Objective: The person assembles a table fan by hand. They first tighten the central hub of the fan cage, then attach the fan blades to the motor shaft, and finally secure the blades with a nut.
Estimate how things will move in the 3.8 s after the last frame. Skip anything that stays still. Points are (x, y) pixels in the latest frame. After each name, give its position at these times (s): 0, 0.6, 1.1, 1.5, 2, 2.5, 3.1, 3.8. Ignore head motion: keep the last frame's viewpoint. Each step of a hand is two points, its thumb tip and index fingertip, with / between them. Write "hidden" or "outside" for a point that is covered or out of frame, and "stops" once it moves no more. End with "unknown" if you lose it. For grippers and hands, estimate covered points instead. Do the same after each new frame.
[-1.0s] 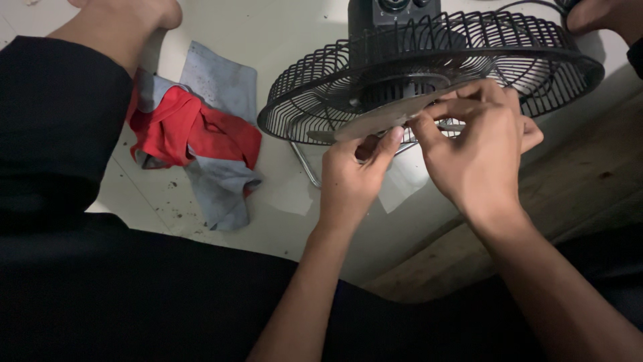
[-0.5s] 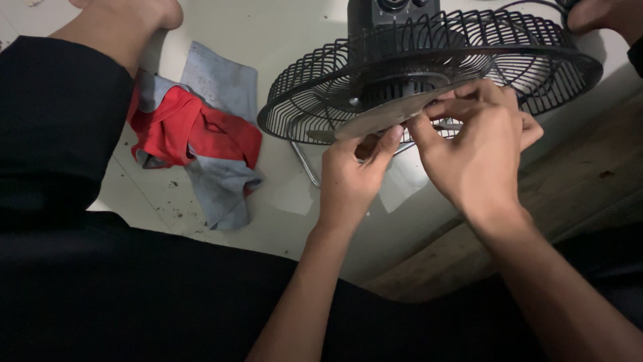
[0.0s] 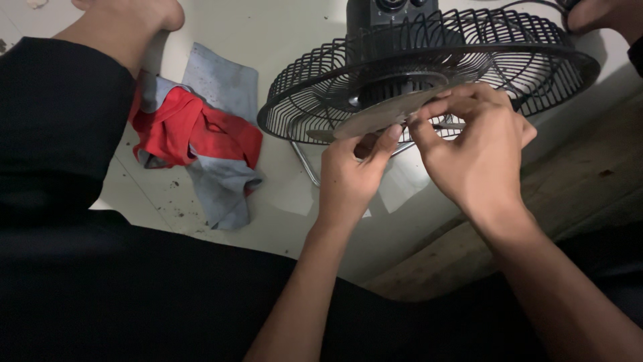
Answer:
right hand: (417, 125)/(422, 117) (416, 122)/(423, 115) (413, 122)/(425, 114) (414, 121)/(425, 115) (412, 121)/(424, 119) (428, 132)/(421, 117) (420, 133)/(416, 117) (418, 125)/(422, 116)

